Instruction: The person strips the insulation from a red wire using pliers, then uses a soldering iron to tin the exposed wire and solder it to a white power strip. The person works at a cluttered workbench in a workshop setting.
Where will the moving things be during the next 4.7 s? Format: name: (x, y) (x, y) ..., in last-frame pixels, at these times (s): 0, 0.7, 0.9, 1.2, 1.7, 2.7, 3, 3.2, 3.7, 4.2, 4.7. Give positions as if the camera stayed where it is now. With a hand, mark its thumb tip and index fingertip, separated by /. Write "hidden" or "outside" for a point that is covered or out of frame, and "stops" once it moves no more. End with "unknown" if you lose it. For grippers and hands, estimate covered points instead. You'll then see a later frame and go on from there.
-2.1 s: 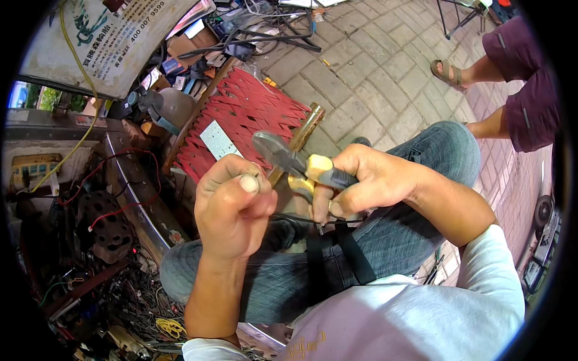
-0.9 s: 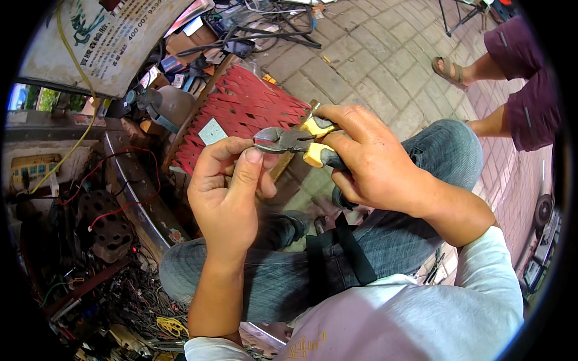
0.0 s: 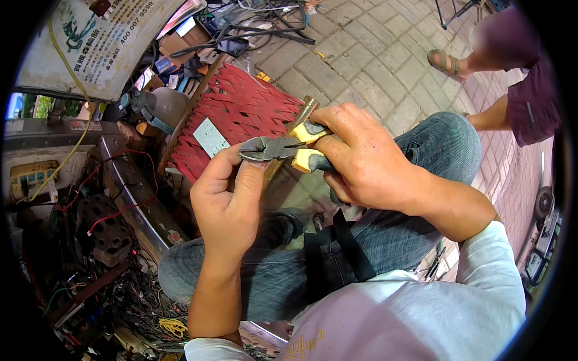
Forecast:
yellow and black cutting pliers: (300, 148) (298, 168) (313, 120) (322, 107) (300, 102) (293, 111) (294, 111) (288, 121) (281, 137) (279, 143) (284, 135)
short thin red wire: hidden (246, 161) (236, 153) (233, 148) (279, 155) (282, 165) (291, 168) (289, 172) (290, 173) hidden hidden
left hand: (255, 158)/(259, 151) (235, 171)/(244, 161) (225, 157)/(240, 150) (225, 154)/(240, 146) (266, 156)/(272, 150) (274, 165)/(277, 167) (284, 170)/(285, 169) (279, 170)/(282, 171) (281, 177)/(284, 172) (286, 175)/(287, 164) (287, 181)/(283, 174)
right hand: (329, 165)/(320, 145) (338, 210)/(310, 214) (328, 172)/(300, 169) (319, 153)/(310, 153) (295, 152)/(293, 154) (294, 159)/(294, 156) (302, 161)/(296, 158) (303, 163)/(295, 156) (312, 168)/(294, 150) (312, 175)/(292, 149) (305, 181)/(290, 165)

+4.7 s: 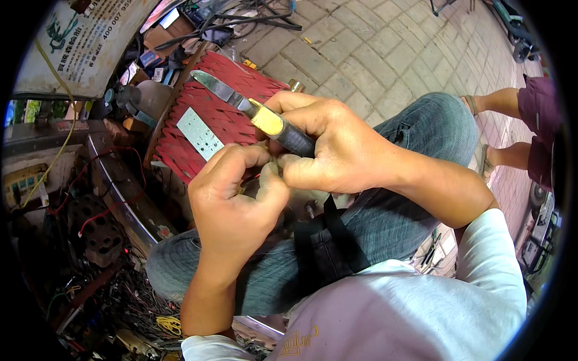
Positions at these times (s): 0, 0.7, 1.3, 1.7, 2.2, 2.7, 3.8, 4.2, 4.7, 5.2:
yellow and black cutting pliers: (264, 117) (275, 115) (297, 105) (292, 112) (281, 128) (272, 145) (284, 107) (287, 91) (290, 78) (280, 121)
short thin red wire: hidden hidden hidden (285, 161) (285, 160) hidden (283, 159) (267, 145) (248, 145) (261, 146)
left hand: (269, 167)/(265, 159) (281, 174)/(275, 162) (287, 165)/(287, 162) (276, 161)/(281, 162) (279, 163)/(284, 157) (284, 168)/(289, 161) (275, 163)/(274, 153) (256, 149)/(256, 148) (243, 150)/(246, 147) (252, 147)/(258, 146)
right hand: (289, 166)/(271, 150) (290, 164)/(286, 159) (306, 152)/(301, 143) (308, 155)/(293, 142) (304, 160)/(283, 136) (293, 174)/(282, 144) (301, 142)/(286, 128) (289, 146)/(287, 139) (290, 132)/(293, 132) (280, 155)/(271, 123)

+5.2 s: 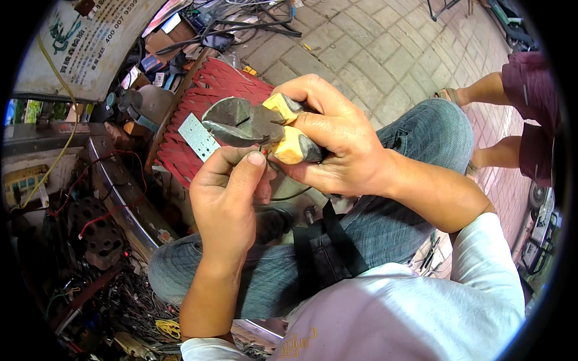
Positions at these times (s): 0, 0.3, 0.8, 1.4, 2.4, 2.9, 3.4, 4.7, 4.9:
yellow and black cutting pliers: (282, 128) (281, 134) (276, 106) (269, 130) (282, 115) (291, 100) (245, 144) (244, 101) (240, 103)
left hand: (254, 152)/(261, 152) (250, 152)/(259, 145) (260, 150)/(260, 141) (243, 144)/(253, 150) (263, 156)/(262, 150) (261, 160)/(259, 153) (241, 160)/(250, 155) (238, 143)/(241, 144) (237, 141)/(240, 143)
right hand: (281, 160)/(273, 130) (285, 163)/(277, 132) (273, 150)/(277, 158) (283, 161)/(273, 128) (288, 149)/(277, 135) (289, 154)/(287, 141) (265, 172)/(248, 139) (242, 136)/(242, 125) (240, 139)/(245, 132)

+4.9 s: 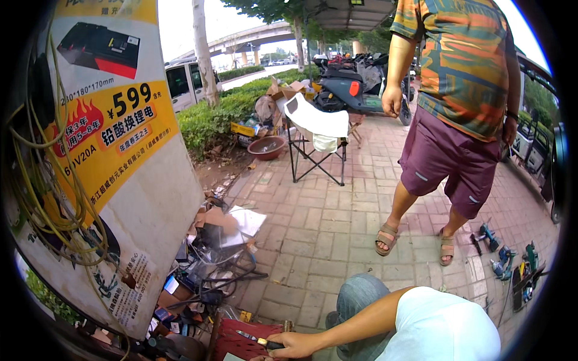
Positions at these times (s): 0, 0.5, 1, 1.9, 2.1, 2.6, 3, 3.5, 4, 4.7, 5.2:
yellow and black cutting pliers: (262, 342) (273, 340) (271, 342) (274, 337) (273, 339) (281, 339) (297, 345) (292, 339) (297, 350) (291, 335) (295, 354)
short thin red wire: hidden hidden hidden hidden hidden hidden (278, 360) outside outside outside hidden
left hand: (268, 358)/(270, 358) (273, 358)/(279, 358) (275, 357)/(282, 360) (279, 354)/(278, 352) (274, 355)/(273, 351) (271, 360)/(270, 358) (271, 359)/(271, 356) (285, 359)/(289, 359) outside/(297, 360) stops
right hand: (271, 356)/(271, 353) (282, 355)/(273, 344) (283, 357)/(272, 348) (283, 350)/(275, 343) (284, 351)/(275, 344) (288, 352)/(278, 343) (313, 351)/(300, 351) (297, 354)/(287, 347) (304, 357)/(295, 353) (298, 350)/(291, 347) (302, 360)/(293, 354)

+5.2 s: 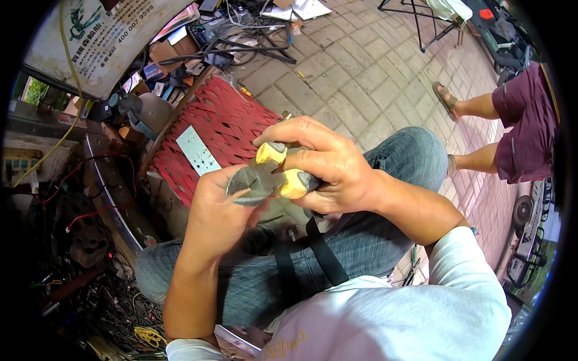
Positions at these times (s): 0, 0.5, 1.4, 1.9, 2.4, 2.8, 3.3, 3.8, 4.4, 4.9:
yellow and black cutting pliers: (282, 170) (280, 165) (283, 140) (282, 170) (279, 161) (287, 143) (279, 166) (278, 155) (282, 171) (281, 172)
short thin red wire: hidden hidden (274, 186) (275, 186) (276, 185) (274, 193) (275, 189) (276, 185) (237, 166) (241, 170)
left hand: (266, 184)/(272, 185) (272, 184)/(272, 178) (266, 183)/(266, 184) (262, 178)/(269, 190) (271, 189)/(269, 180) (265, 183)/(265, 186) (265, 181)/(271, 187) (269, 188)/(268, 180) (226, 161)/(229, 164) (232, 164)/(234, 166)
right hand: (283, 190)/(279, 167) (288, 184)/(279, 163) (291, 176)/(284, 172) (291, 190)/(280, 167) (293, 186)/(282, 165) (294, 177)/(277, 166) (291, 189)/(278, 166) (292, 180)/(276, 163) (315, 200)/(283, 191) (317, 200)/(286, 189)

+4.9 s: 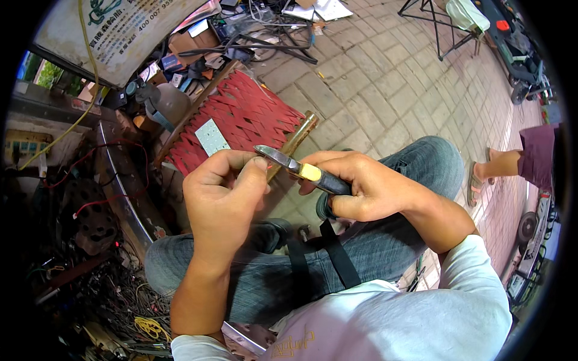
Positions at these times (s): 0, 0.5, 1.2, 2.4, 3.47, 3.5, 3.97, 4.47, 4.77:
left hand: (261, 161)/(262, 163) (260, 159)/(261, 164) (259, 159)/(259, 164) (257, 158)/(260, 165) (251, 154)/(255, 163) stops
right hand: (342, 202)/(311, 189) (340, 202)/(309, 189) (339, 199)/(305, 185) (306, 206)/(301, 183) (310, 206)/(309, 186) (310, 206)/(310, 186) (308, 207)/(308, 186) (308, 207)/(311, 187) (303, 203)/(310, 185)

